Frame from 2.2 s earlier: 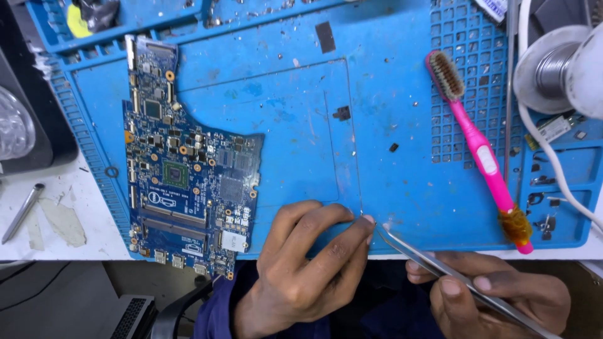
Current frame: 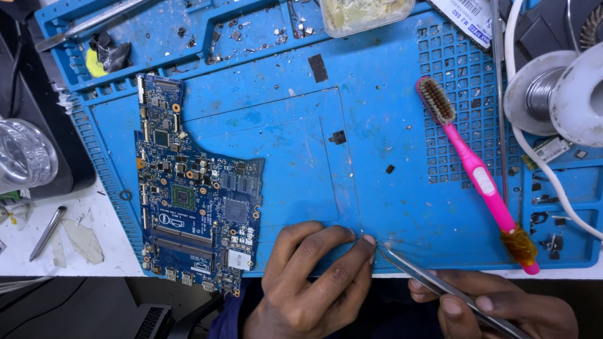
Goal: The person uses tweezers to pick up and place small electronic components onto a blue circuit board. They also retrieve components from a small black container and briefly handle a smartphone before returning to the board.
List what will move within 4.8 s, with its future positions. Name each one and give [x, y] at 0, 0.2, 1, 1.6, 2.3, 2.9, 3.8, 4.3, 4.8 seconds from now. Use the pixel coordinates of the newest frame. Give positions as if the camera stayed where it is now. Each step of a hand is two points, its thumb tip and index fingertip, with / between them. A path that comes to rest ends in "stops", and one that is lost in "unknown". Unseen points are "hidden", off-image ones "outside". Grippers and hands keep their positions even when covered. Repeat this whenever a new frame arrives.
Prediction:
right hand: [456, 300]/[430, 279] [445, 295]/[433, 294] [448, 295]/[439, 307] [462, 305]/[432, 289] [447, 290]/[433, 295] [452, 298]/[452, 301] [458, 309]/[435, 279] [483, 296]/[422, 290] [485, 296]/[423, 291]

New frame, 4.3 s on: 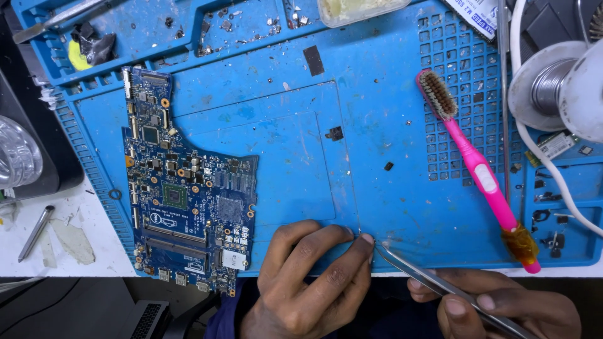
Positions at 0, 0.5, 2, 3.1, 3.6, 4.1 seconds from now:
metal tweezers: [458, 296] [458, 295] [456, 297] [458, 298] [457, 298] [445, 288]
right hand: [480, 292]/[418, 287] [482, 293]/[419, 287] [457, 306]/[418, 279] [483, 296]/[419, 293] [477, 293]/[417, 290] [468, 285]/[415, 282]

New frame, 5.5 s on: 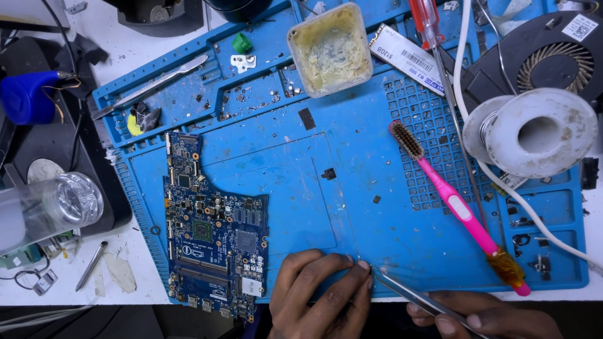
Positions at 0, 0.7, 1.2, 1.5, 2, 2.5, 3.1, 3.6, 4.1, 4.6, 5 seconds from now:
metal tweezers: [443, 311] outside outside outside [457, 318] [442, 303] [427, 289] [406, 286] [387, 252] [382, 247] [397, 255]
small square black chip: hidden hidden hidden hidden hidden hidden [257, 229] [257, 229] [288, 212] stops
left hand: [374, 276]/[370, 268] [370, 290]/[369, 280] [363, 288]/[362, 283] [364, 287]/[360, 281] [362, 281]/[358, 277] [340, 282]/[340, 277] outside outside [294, 233]/[291, 210] [289, 228]/[287, 216] [292, 225]/[289, 215]
right hand: [472, 335]/[452, 311] [444, 323]/[471, 330] outside [405, 314]/[448, 325] [406, 288]/[443, 295] [402, 271]/[437, 278] [391, 260]/[428, 265] [368, 262]/[403, 265] [346, 240]/[379, 235] [341, 234]/[380, 228] [347, 238]/[354, 259]

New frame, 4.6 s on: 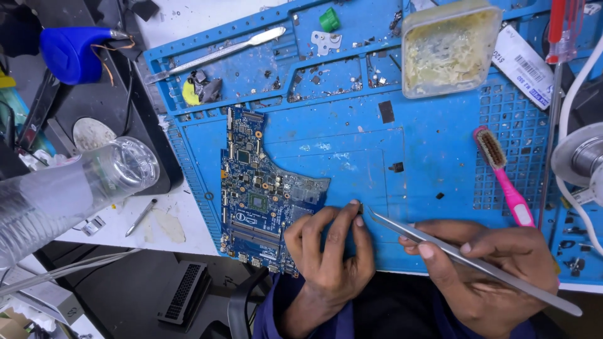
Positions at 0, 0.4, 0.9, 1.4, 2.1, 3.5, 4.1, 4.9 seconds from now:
metal tweezers: [473, 263] [467, 258] [458, 251] [455, 249] stops
right hand: [426, 241]/[472, 244] [417, 236]/[420, 253] [421, 225]/[446, 263] [418, 227]/[441, 268] [420, 229]/[443, 266] [416, 231]/[439, 270] [414, 230]/[434, 272] [416, 231]/[447, 279]

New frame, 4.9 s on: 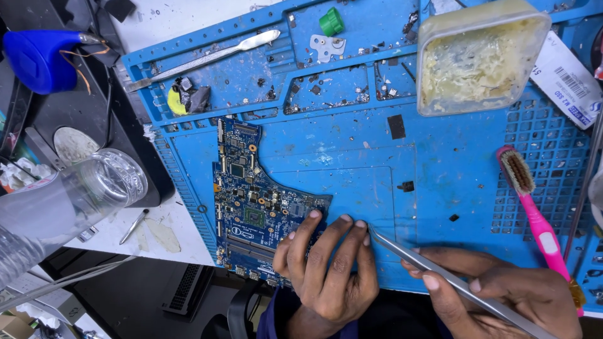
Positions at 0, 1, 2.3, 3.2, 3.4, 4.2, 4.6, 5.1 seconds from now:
right hand: [429, 268]/[464, 325] [431, 268]/[472, 318] [433, 267]/[474, 321] [438, 270]/[482, 311] [440, 271]/[482, 299] [437, 266]/[473, 316] [439, 270]/[479, 305] [438, 271]/[479, 308]

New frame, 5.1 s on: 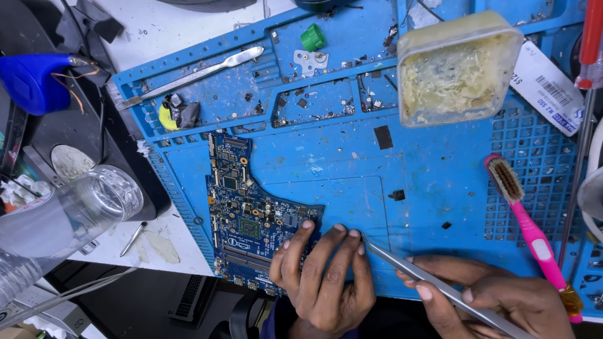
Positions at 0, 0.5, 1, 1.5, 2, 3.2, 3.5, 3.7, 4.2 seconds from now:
right hand: [427, 282]/[469, 320] [426, 281]/[468, 316] [425, 278]/[467, 320] [422, 279]/[463, 337] [421, 276]/[463, 335] [424, 280]/[465, 331] [421, 278]/[461, 333] [424, 277]/[462, 323] [423, 280]/[464, 335]

